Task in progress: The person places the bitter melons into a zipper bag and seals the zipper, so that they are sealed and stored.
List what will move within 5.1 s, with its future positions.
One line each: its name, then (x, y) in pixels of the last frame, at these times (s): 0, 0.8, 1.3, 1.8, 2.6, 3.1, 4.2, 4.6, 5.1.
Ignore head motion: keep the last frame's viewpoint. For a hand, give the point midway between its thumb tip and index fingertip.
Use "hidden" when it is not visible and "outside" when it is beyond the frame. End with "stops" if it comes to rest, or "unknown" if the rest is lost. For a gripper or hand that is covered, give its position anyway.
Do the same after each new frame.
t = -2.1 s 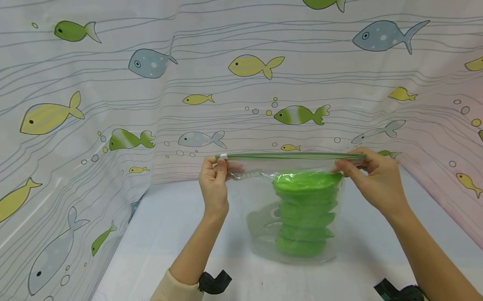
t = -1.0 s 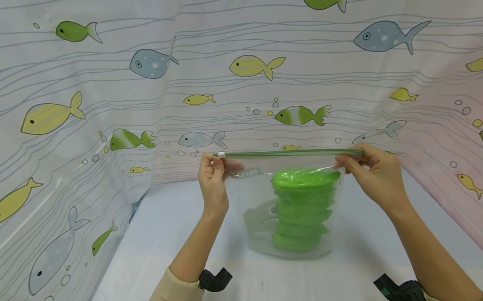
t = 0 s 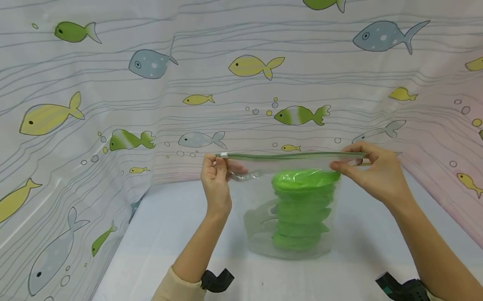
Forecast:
left hand: (219, 158) (220, 160) (222, 161) (225, 162) (231, 166) (229, 165) (220, 167) stops
right hand: (333, 162) (300, 166) (266, 169) (234, 168) (238, 165) (248, 168) (270, 166) (279, 164) (290, 161)

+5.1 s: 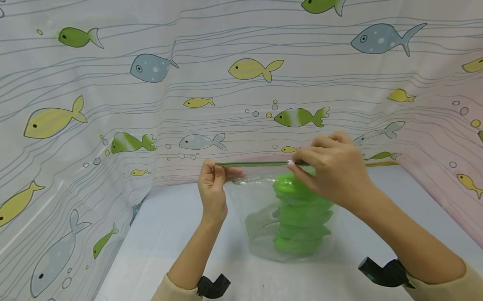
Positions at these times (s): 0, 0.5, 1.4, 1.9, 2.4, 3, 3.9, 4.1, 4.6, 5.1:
left hand: (218, 169) (218, 169) (215, 169) (214, 169) (214, 169) (215, 169) (214, 169) (215, 170) (225, 176) (228, 194)
right hand: (289, 162) (301, 161) (328, 158) (340, 157) (347, 155) (353, 157) (349, 160) (348, 161) (346, 158) (351, 156)

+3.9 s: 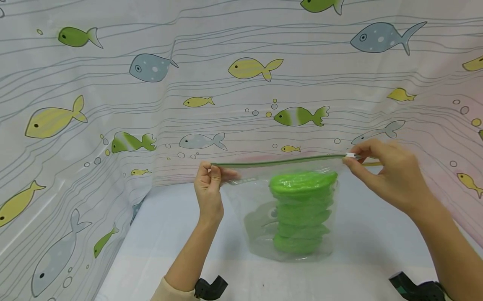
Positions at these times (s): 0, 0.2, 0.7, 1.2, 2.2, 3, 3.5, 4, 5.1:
left hand: (214, 168) (214, 169) (224, 175) (227, 194) (232, 205) (236, 200) (239, 212) (244, 220) (250, 232)
right hand: (347, 159) (347, 161) (345, 158) (349, 155) (345, 168) (335, 175) (334, 175) (335, 175) (327, 169)

